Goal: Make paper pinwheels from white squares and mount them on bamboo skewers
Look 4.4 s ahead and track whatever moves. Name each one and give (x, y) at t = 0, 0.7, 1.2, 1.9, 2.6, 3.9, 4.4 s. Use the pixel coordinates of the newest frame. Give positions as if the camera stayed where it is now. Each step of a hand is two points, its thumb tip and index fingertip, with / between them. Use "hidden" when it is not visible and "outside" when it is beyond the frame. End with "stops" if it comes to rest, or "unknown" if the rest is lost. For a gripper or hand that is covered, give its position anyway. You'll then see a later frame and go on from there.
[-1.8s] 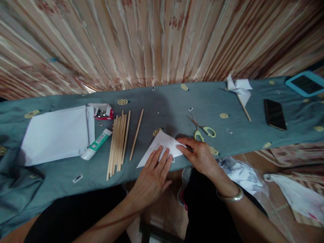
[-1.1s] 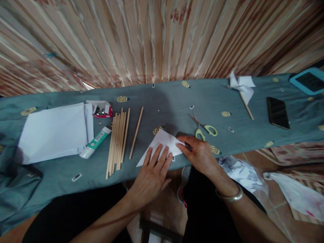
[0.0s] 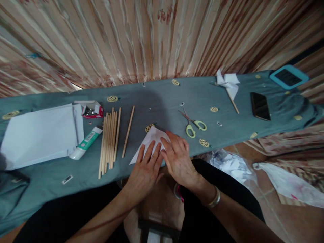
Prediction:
white paper square with diagonal creases: (153, 141) (157, 144) (157, 144) (155, 142) (152, 141) (141, 128) (124, 112)
scissors with light green handles: (191, 123) (191, 123) (191, 123) (191, 123) (189, 124) (192, 124) (175, 162)
left hand: (164, 172)/(164, 152) (141, 179)/(144, 160) (127, 192)/(127, 177) (142, 153)/(139, 133) (141, 164)/(151, 151) (127, 140)/(129, 129) (112, 130)/(104, 113)
right hand: (163, 153)/(159, 140) (187, 143)/(188, 129) (188, 142)/(188, 130) (167, 139)/(168, 122) (201, 132)/(193, 124) (193, 130)/(192, 125) (173, 178)/(163, 160)

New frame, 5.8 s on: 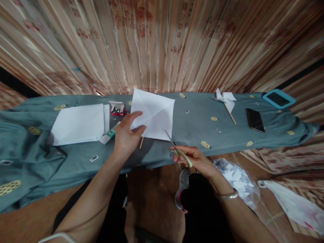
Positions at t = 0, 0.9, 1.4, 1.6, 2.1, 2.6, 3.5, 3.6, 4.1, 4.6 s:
white paper square with diagonal creases: (152, 115) (153, 116) (153, 116) (154, 117) (160, 121) (159, 121) (162, 125) stops
left hand: (143, 126)/(142, 113) (143, 126)/(142, 114) (143, 126)/(142, 114) (144, 127)/(144, 115) (151, 131)/(151, 119) (150, 131)/(150, 119) (153, 134)/(153, 121) stops
right hand: (176, 160)/(170, 150) (176, 160)/(170, 151) (176, 159)/(170, 151) (175, 160)/(170, 152) (176, 160)/(170, 152) (176, 158)/(170, 152) (176, 160)/(173, 158) stops

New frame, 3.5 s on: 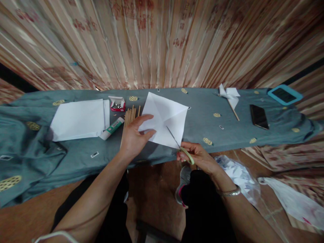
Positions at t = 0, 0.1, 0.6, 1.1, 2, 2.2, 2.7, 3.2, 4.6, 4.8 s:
white paper square with diagonal creases: (164, 121) (164, 122) (163, 122) (162, 122) (163, 125) (170, 138) (170, 138) (170, 116) (145, 109) (145, 109)
scissors with light green handles: (181, 147) (181, 147) (180, 147) (180, 148) (214, 129) (211, 126) (197, 130) (193, 122) (168, 147) (167, 147)
left hand: (154, 130)/(154, 117) (154, 131)/(154, 117) (154, 131)/(154, 118) (154, 131)/(154, 118) (153, 134)/(153, 118) (159, 142)/(159, 118) (158, 130)/(145, 110) (178, 137)/(174, 125) (146, 120)/(139, 108) (147, 120)/(139, 108)
right hand: (177, 156)/(175, 154) (178, 155)/(175, 154) (177, 155)/(175, 154) (177, 156)/(176, 155) (208, 136)/(203, 130) (199, 133)/(203, 124) (187, 141)/(188, 132) (181, 126)/(186, 120) (162, 154)/(163, 155) (162, 154)/(163, 156)

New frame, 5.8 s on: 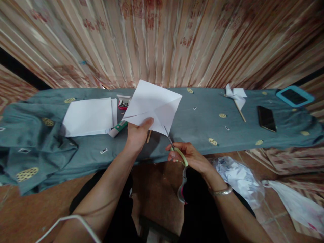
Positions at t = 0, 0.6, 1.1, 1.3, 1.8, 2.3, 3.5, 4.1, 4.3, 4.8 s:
white paper square with diagonal creases: (153, 109) (152, 109) (151, 108) (152, 109) (151, 108) hidden hidden (161, 116) stops

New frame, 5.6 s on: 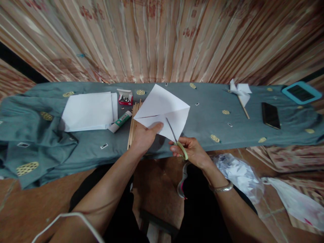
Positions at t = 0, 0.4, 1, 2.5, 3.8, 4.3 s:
white paper square with diagonal creases: (163, 113) (161, 113) (159, 112) (148, 86) (143, 98) (144, 99)
scissors with light green handles: (177, 141) (176, 141) (208, 122) (178, 131) (166, 137) (165, 139)
left hand: (163, 123)/(157, 112) (162, 123)/(157, 113) (157, 120)/(151, 112) (153, 100)/(150, 99) (148, 113)/(146, 112) (148, 113)/(145, 110)
right hand: (169, 148)/(169, 147) (168, 151)/(168, 147) (203, 122)/(195, 124) (178, 135)/(165, 137) (160, 144)/(155, 145) (159, 148)/(155, 146)

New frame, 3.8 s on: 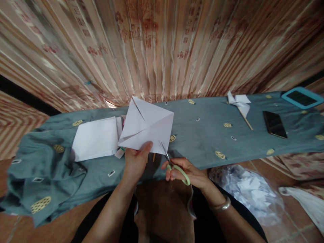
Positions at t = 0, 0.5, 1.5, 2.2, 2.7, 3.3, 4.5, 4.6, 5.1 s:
white paper square with diagonal creases: (147, 126) (148, 127) (146, 127) (147, 127) (153, 131) (152, 131) (157, 135) stops
left hand: (153, 141)/(151, 139) (153, 142)/(150, 137) (151, 141)/(148, 136) (152, 142)/(149, 140) (156, 147)/(154, 147) (155, 146)/(153, 146) (160, 149)/(158, 145) stops
right hand: (167, 173)/(162, 171) (166, 177)/(162, 171) (164, 175)/(163, 172) (163, 177)/(164, 172) (165, 173)/(163, 169) (163, 177)/(164, 170) (164, 174)/(161, 163) stops

